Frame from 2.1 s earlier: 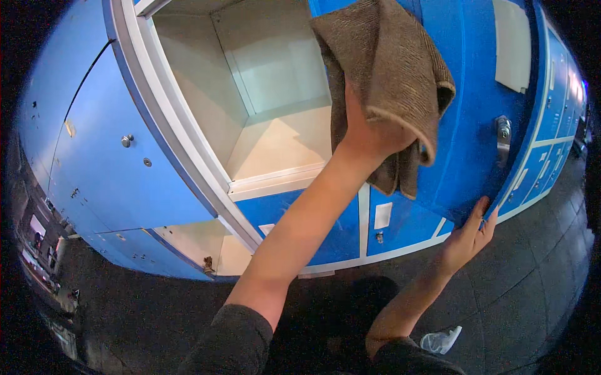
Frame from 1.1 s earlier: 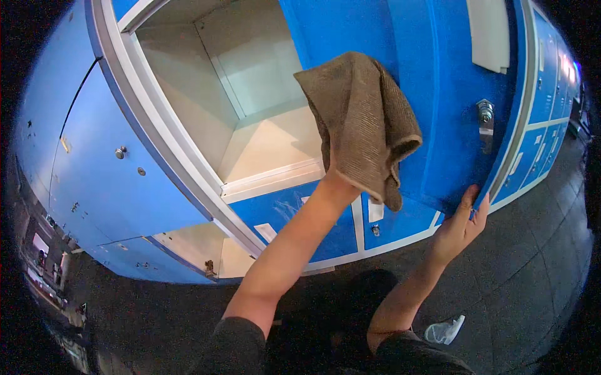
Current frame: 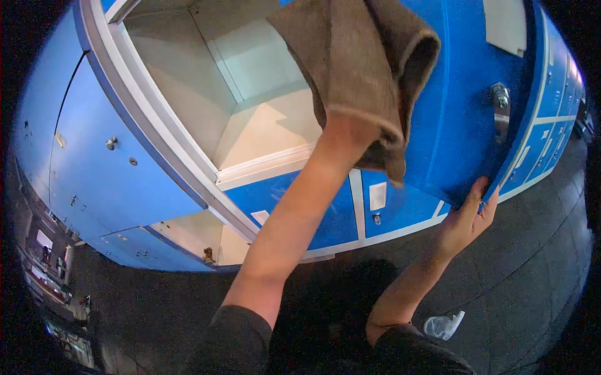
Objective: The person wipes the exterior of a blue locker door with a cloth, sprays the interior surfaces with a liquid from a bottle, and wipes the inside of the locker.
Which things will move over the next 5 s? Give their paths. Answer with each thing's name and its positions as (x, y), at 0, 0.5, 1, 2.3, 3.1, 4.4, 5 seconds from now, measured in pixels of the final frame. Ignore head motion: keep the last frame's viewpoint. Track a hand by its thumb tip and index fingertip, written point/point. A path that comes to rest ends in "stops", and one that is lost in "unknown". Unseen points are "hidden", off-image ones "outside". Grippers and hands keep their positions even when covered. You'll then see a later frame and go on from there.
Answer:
brown cloth: (359, 67) (363, 54) (366, 90) (370, 105) (350, 177) (361, 196) (420, 214)
blue locker door: (437, 84) (431, 82) (441, 73) (434, 68) (418, 77) (426, 90) (419, 81)
left hand: (391, 87)/(375, 46) (393, 69)/(377, 21) (384, 121)/(385, 79) (398, 146)/(388, 92) (380, 196)/(373, 153) (389, 209)/(389, 169) (432, 226)/(438, 186)

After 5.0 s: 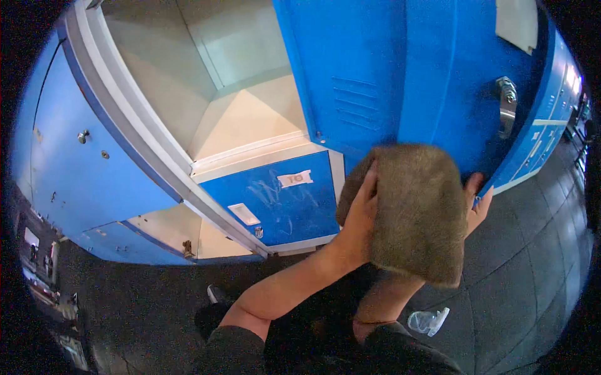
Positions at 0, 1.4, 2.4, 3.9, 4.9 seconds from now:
brown cloth: (411, 212) (330, 293) (323, 303) (314, 312) (312, 312)
clear spray bottle: (427, 322) (427, 322) (426, 317) (210, 65) (206, 88)
blue locker door: (418, 70) (387, 73) stops
left hand: (423, 225)/(431, 183) (327, 298)/(337, 285) (324, 311)/(328, 312) (321, 316)/(323, 316) (318, 316)/(325, 305)
right hand: (478, 175)/(478, 163) (461, 254)/(477, 251) (431, 307)/(457, 290) (183, 37)/(187, 33) (190, 55)/(188, 53)

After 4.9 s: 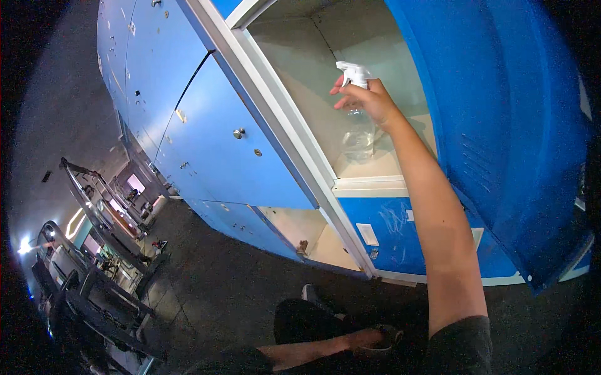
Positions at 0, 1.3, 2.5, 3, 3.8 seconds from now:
clear spray bottle: (357, 116) (366, 126) (362, 118) (367, 111) (385, 127)
right hand: (343, 85)/(340, 82) (347, 88)/(352, 98) (340, 86)/(341, 88) (349, 82)/(353, 87) (365, 86)/(367, 91)

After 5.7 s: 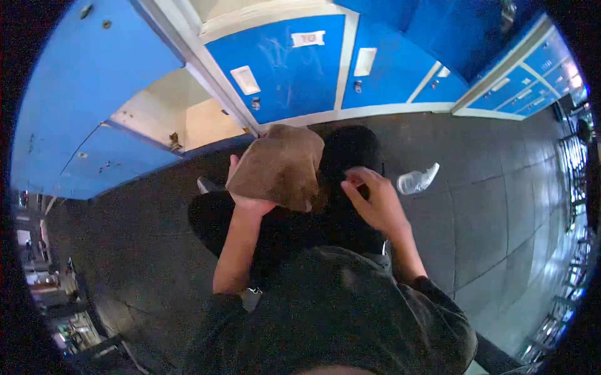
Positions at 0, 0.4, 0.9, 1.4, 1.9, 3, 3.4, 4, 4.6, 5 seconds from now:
brown cloth: (282, 169) (270, 186) (294, 147) (294, 74) hidden hidden hidden hidden hidden outside
left hand: (228, 156)/(257, 137) (192, 197)/(243, 165) (262, 101)/(263, 83) (246, 64)/(239, 45) (277, 34)/(246, 5) (261, 153)/(266, 125) (235, 250)/(236, 217) unknown
right hand: (348, 187)/(354, 171) (308, 175)/(302, 168) (310, 138)/(287, 151) (313, 56)/(299, 42) unknown

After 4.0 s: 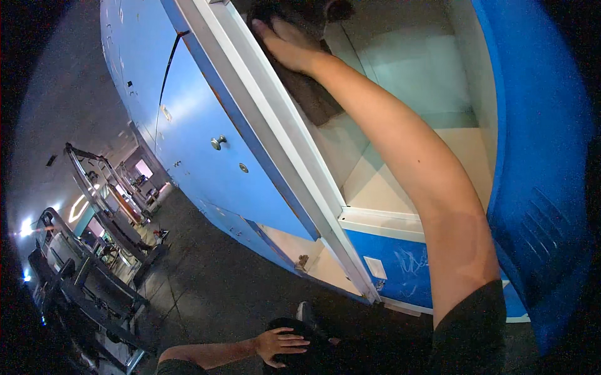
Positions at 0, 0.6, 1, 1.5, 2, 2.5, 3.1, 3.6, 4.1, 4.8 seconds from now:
brown cloth: (302, 61) (301, 51) (338, 58) (315, 54) (322, 57) (342, 61) (360, 62) (313, 54) (313, 52) (304, 64)
right hand: (260, 22)/(273, 18) (247, 31)/(260, 21) (298, 26)/(305, 19) (271, 25)/(283, 13) (286, 20)/(287, 18) (304, 23)/(311, 12) (323, 33)/(324, 23) (278, 23)/(297, 4) (266, 23)/(280, 14) (262, 10)/(274, 8)

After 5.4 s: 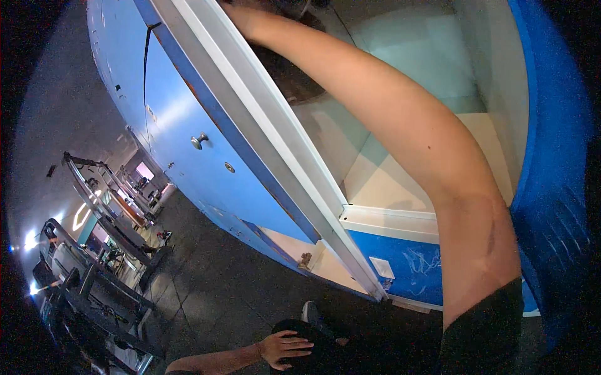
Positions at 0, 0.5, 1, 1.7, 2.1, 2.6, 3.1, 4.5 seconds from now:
brown cloth: (286, 64) (314, 57) (296, 55) (322, 46) (298, 58) (321, 53) (319, 52) (338, 55)
right hand: (215, 2)/(234, 6) outside outside (274, 0)/outside outside outside outside outside

